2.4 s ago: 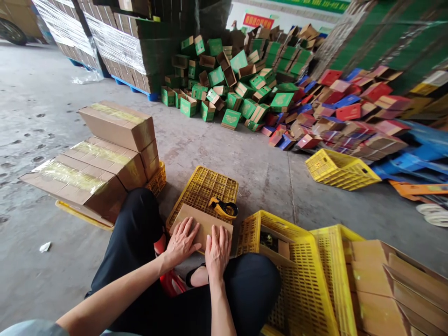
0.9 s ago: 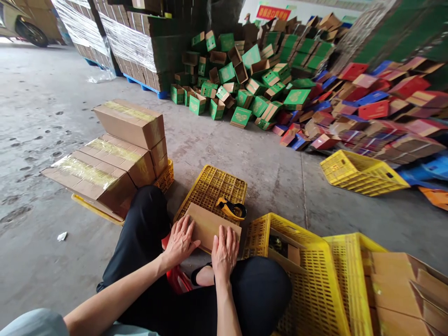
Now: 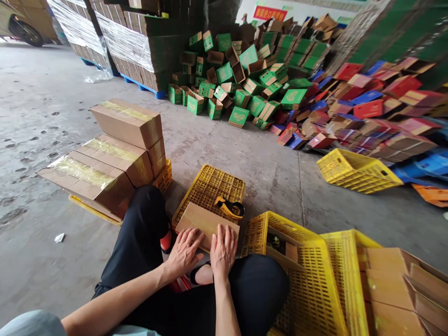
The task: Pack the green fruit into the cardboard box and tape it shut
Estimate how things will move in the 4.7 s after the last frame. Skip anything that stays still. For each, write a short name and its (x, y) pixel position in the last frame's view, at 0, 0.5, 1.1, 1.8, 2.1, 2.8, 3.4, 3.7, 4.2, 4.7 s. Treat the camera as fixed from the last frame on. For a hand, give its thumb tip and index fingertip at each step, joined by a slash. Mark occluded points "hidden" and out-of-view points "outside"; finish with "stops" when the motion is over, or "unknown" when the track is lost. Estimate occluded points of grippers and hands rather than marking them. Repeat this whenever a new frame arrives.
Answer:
left hand: (201, 253)/(205, 235) (205, 259)/(206, 238) (203, 242)/(202, 223) (205, 245)/(204, 223) (205, 245)/(203, 223) (205, 246)/(203, 223) (206, 248)/(203, 223) (206, 249)/(202, 223) (206, 248)/(203, 223) (218, 256)/(221, 236)
right hand: (215, 236)/(220, 225) (215, 236)/(220, 225) (214, 236)/(220, 225) (208, 236)/(207, 226) (209, 232)/(211, 223) (236, 242)/(237, 237) (237, 248)/(236, 238) (233, 258)/(230, 245) (225, 255)/(221, 243) (231, 248)/(228, 241)

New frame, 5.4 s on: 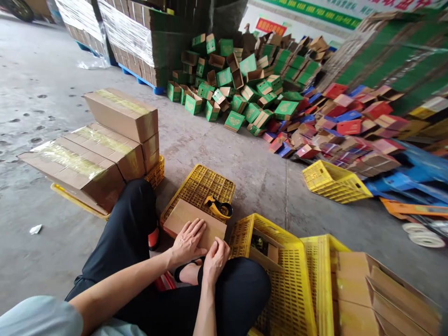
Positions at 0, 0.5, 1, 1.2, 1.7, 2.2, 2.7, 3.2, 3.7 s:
left hand: (206, 247)/(206, 225) (190, 231)/(187, 213) (188, 235)/(188, 217) (190, 234)/(188, 216) (191, 229)/(186, 212) (191, 247)/(187, 223) (178, 226)/(180, 212) (169, 210)/(177, 217) (170, 210)/(175, 212)
right hand: (217, 241)/(215, 237) (217, 240)/(215, 236) (216, 240)/(215, 236) (216, 240)/(215, 236) (216, 241)/(215, 236) (215, 242)/(215, 235) (187, 235)/(190, 226) (171, 223)/(172, 213) (179, 218)/(184, 208)

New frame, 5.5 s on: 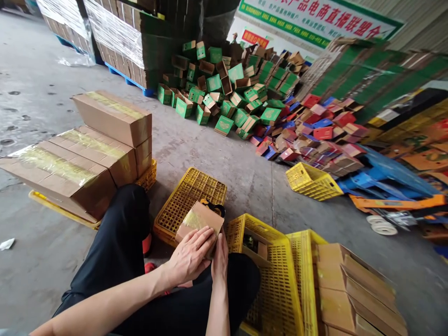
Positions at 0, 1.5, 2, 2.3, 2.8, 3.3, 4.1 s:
left hand: (207, 258)/(216, 236) (215, 278)/(218, 245) (199, 248)/(200, 224) (188, 247)/(191, 221) (197, 252)/(195, 225) (196, 251)/(194, 227) (195, 251)/(194, 229)

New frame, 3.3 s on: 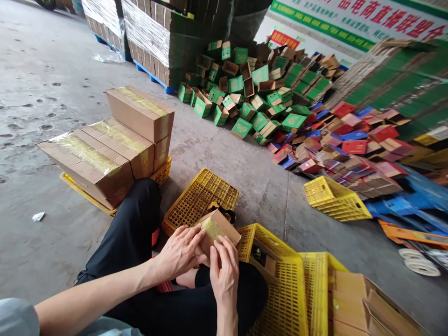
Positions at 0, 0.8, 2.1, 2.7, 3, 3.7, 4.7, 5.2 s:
small taped brown cardboard box: (215, 240) (214, 238) (216, 254) (207, 238) (201, 232) stops
left hand: (205, 257)/(206, 232) (205, 257)/(206, 234) (195, 223)/(196, 231) (181, 205)/(184, 213) (179, 213)/(181, 210) (186, 243)/(189, 226) (207, 263)/(211, 249) (214, 270)/(219, 253)
right hand: (214, 248)/(211, 240) (207, 230)/(205, 220) (227, 268)/(229, 254) (230, 256)/(236, 249) (219, 247)/(222, 242) (219, 247)/(223, 243) (222, 252)/(222, 246) (223, 250)/(222, 245)

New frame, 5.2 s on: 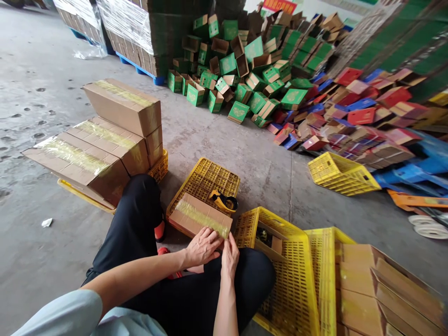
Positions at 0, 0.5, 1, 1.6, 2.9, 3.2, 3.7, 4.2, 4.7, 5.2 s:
left hand: (220, 255)/(224, 239) (213, 245)/(215, 232) (184, 221)/(184, 211) (184, 220)/(183, 206) (194, 218)/(193, 205) (194, 217)/(192, 204) (198, 222)/(198, 208) (202, 227)/(202, 210) (201, 228)/(202, 211) (199, 223)/(202, 211)
right hand: (227, 236)/(227, 232) (224, 233)/(226, 230) (224, 233)/(226, 231) (224, 233)/(225, 231) (224, 234)/(226, 232) (224, 233)/(226, 231) (224, 234)/(227, 231) (225, 234)/(226, 231) (206, 229)/(207, 219) (220, 231)/(223, 221)

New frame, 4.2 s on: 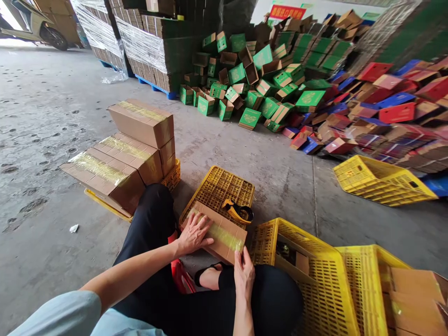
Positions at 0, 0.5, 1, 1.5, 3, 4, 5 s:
left hand: (214, 241)/(213, 222) (213, 241)/(214, 223) (211, 236)/(214, 223) (218, 243)/(218, 228) (209, 231)/(206, 216) (207, 237)/(205, 215) (211, 256)/(215, 231)
right hand: (239, 249)/(241, 245) (218, 242)/(219, 232) (233, 245)/(237, 235) (232, 245)/(237, 234) (232, 244)/(237, 233) (223, 244)/(238, 234) (215, 251)/(218, 237)

